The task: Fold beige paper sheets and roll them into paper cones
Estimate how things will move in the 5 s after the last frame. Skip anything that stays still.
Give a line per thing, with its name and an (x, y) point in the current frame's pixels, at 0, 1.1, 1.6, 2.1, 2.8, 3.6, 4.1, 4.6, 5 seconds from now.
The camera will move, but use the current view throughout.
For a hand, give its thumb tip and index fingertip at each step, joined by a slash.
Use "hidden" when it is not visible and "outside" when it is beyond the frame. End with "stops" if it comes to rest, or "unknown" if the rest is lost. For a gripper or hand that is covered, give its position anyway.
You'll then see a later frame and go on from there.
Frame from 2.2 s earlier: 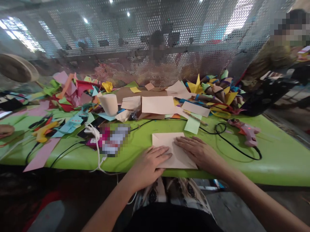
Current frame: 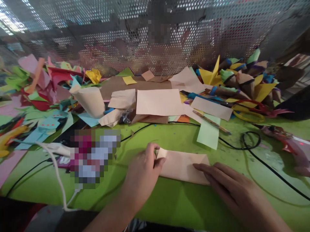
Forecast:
creased beige paper square: (182, 166) (183, 166) (180, 166) (181, 166) (181, 167) (179, 168) (177, 173) (174, 173) (172, 170)
left hand: (159, 158)/(158, 152) (159, 159)/(162, 155) (160, 158)/(161, 157) (178, 199)/(182, 173) (181, 211)/(183, 174) (161, 210)/(168, 179) (152, 210)/(157, 181) (151, 194)/(155, 167) (154, 192)/(155, 161)
right hand: (210, 176)/(196, 167) (210, 173)/(196, 162) (208, 174)/(196, 159) (208, 174)/(196, 159) (214, 204)/(199, 182) (205, 220)/(195, 188) (188, 182)/(181, 158) (183, 182)/(173, 151) (187, 176)/(180, 166)

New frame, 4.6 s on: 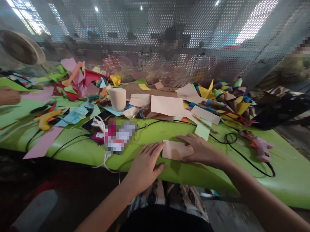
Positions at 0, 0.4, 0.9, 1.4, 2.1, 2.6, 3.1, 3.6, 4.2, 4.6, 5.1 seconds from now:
creased beige paper square: (178, 150) (177, 148) (179, 149) (173, 142) (182, 160) (180, 151) (177, 149) stops
left hand: (162, 161)/(167, 143) (164, 161)/(168, 138) (170, 151)/(170, 154) (169, 147)/(166, 147) (175, 194)/(177, 159) (169, 160)/(170, 158) (162, 151)/(161, 139) (161, 149)/(163, 144) (162, 149)/(163, 145) (167, 153)/(173, 151) (177, 172)/(180, 155)
right hand: (183, 158)/(177, 139) (187, 153)/(182, 147) (184, 151)/(178, 142) (184, 148)/(182, 147) (201, 162)/(201, 165) (196, 156)/(194, 157) (193, 149)/(190, 138) (192, 147)/(186, 145) (192, 147)/(186, 145) (192, 148)/(187, 146) (188, 160)/(181, 149)

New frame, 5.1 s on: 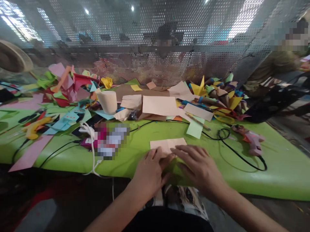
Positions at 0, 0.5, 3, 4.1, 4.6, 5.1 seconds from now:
creased beige paper square: (169, 147) (169, 148) (175, 145) (161, 157) (164, 158) (160, 146)
left hand: (170, 173)/(172, 155) (165, 175)/(169, 156) (148, 154)/(146, 134) (150, 148)/(151, 152) (152, 148)/(157, 153) (152, 151)/(154, 140)
right hand: (179, 160)/(172, 149) (186, 175)/(180, 157) (171, 146)/(171, 135) (166, 146)/(167, 148) (167, 147)/(168, 149) (172, 151)/(168, 152)

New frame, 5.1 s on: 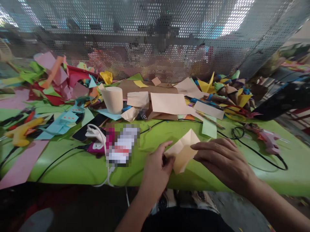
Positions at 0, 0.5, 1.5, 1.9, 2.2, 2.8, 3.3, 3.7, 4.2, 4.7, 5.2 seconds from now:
creased beige paper square: (183, 150) (186, 153) (192, 158) (195, 156) (192, 148) (189, 147) (191, 142) (203, 129) (201, 128) (201, 132) (200, 132)
left hand: (174, 155)/(173, 143) (168, 154)/(171, 144) (168, 153)/(184, 152) (173, 160)/(184, 159) (178, 153)/(181, 154) (177, 150)/(181, 145) (181, 148)/(185, 145) (194, 126)/(194, 126) (196, 118)/(196, 123) (195, 123)/(191, 129) (194, 123)/(188, 128)
right hand: (201, 156)/(197, 157) (213, 166)/(206, 164) (219, 159)/(205, 158) (221, 165)/(210, 158) (216, 159)/(211, 159) (209, 152)/(202, 147) (206, 157)/(202, 147) (215, 119)/(212, 111) (202, 118)/(197, 116) (211, 110)/(209, 115) (217, 104)/(209, 112)

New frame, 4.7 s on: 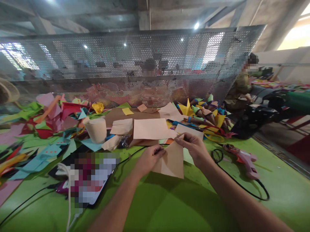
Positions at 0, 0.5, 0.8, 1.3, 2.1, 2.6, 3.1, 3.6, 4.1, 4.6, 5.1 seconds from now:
creased beige paper square: (172, 160) (171, 160) (172, 159) (178, 144) (167, 142) (173, 147) (173, 148) (172, 148) stops
left hand: (167, 150)/(165, 156) (167, 150)/(164, 156) (166, 149)/(165, 153) (155, 142)/(154, 147) (159, 142)/(159, 146) (160, 145)/(162, 147) (161, 147)/(163, 149) (163, 146)/(165, 142) (165, 147)/(167, 139) stops
right hand: (175, 139)/(178, 142) (179, 133)/(177, 139) (172, 143)/(171, 144) (182, 132)/(182, 132) (176, 137)/(178, 135) (169, 145)/(168, 146) (167, 147)/(167, 147) (167, 145)/(168, 151) (167, 145)/(168, 149) (168, 143)/(166, 146) (168, 143)/(166, 144)

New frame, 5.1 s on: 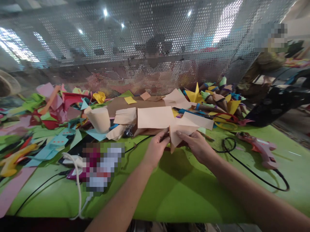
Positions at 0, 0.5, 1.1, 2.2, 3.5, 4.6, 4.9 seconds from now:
left hand: (173, 137)/(173, 127) (173, 137)/(172, 128) (175, 136)/(176, 132) (177, 138)/(175, 132) (178, 141)/(175, 133) (166, 140)/(173, 130) (166, 137)/(167, 131)
right hand: (176, 132)/(173, 133) (177, 132)/(175, 134) (175, 134)/(173, 138) (173, 137)/(174, 142) (172, 137)/(175, 144) (179, 133)/(179, 133) (181, 131)/(182, 133)

